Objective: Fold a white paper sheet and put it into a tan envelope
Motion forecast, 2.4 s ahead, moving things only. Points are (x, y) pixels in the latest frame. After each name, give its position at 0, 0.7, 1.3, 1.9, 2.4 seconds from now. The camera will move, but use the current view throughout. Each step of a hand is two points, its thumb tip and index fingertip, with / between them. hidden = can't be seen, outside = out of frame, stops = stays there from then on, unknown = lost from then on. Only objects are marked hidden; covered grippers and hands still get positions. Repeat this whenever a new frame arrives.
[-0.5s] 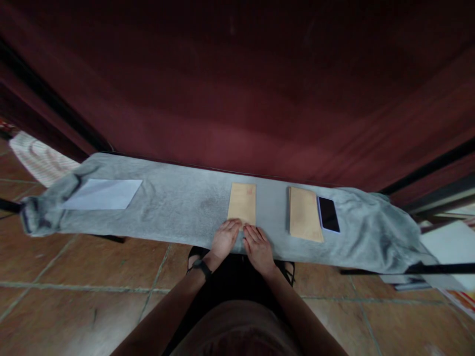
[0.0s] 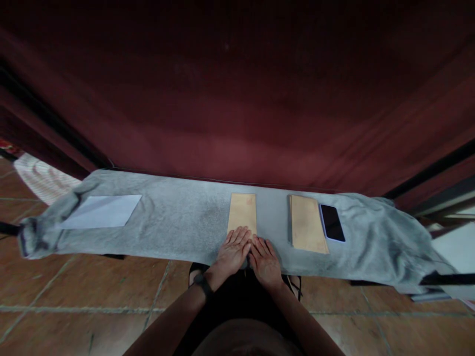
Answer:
tan envelope: (242, 217) (242, 216) (241, 217) (260, 212) (252, 220)
left hand: (247, 246)/(251, 233) (253, 224)/(255, 213) (233, 235)/(227, 216) (250, 234)/(245, 224) unknown
right hand: (251, 255)/(248, 243) (249, 253)/(246, 241) (247, 249)/(244, 238) (260, 233)/(258, 240) (264, 247)/(259, 246)

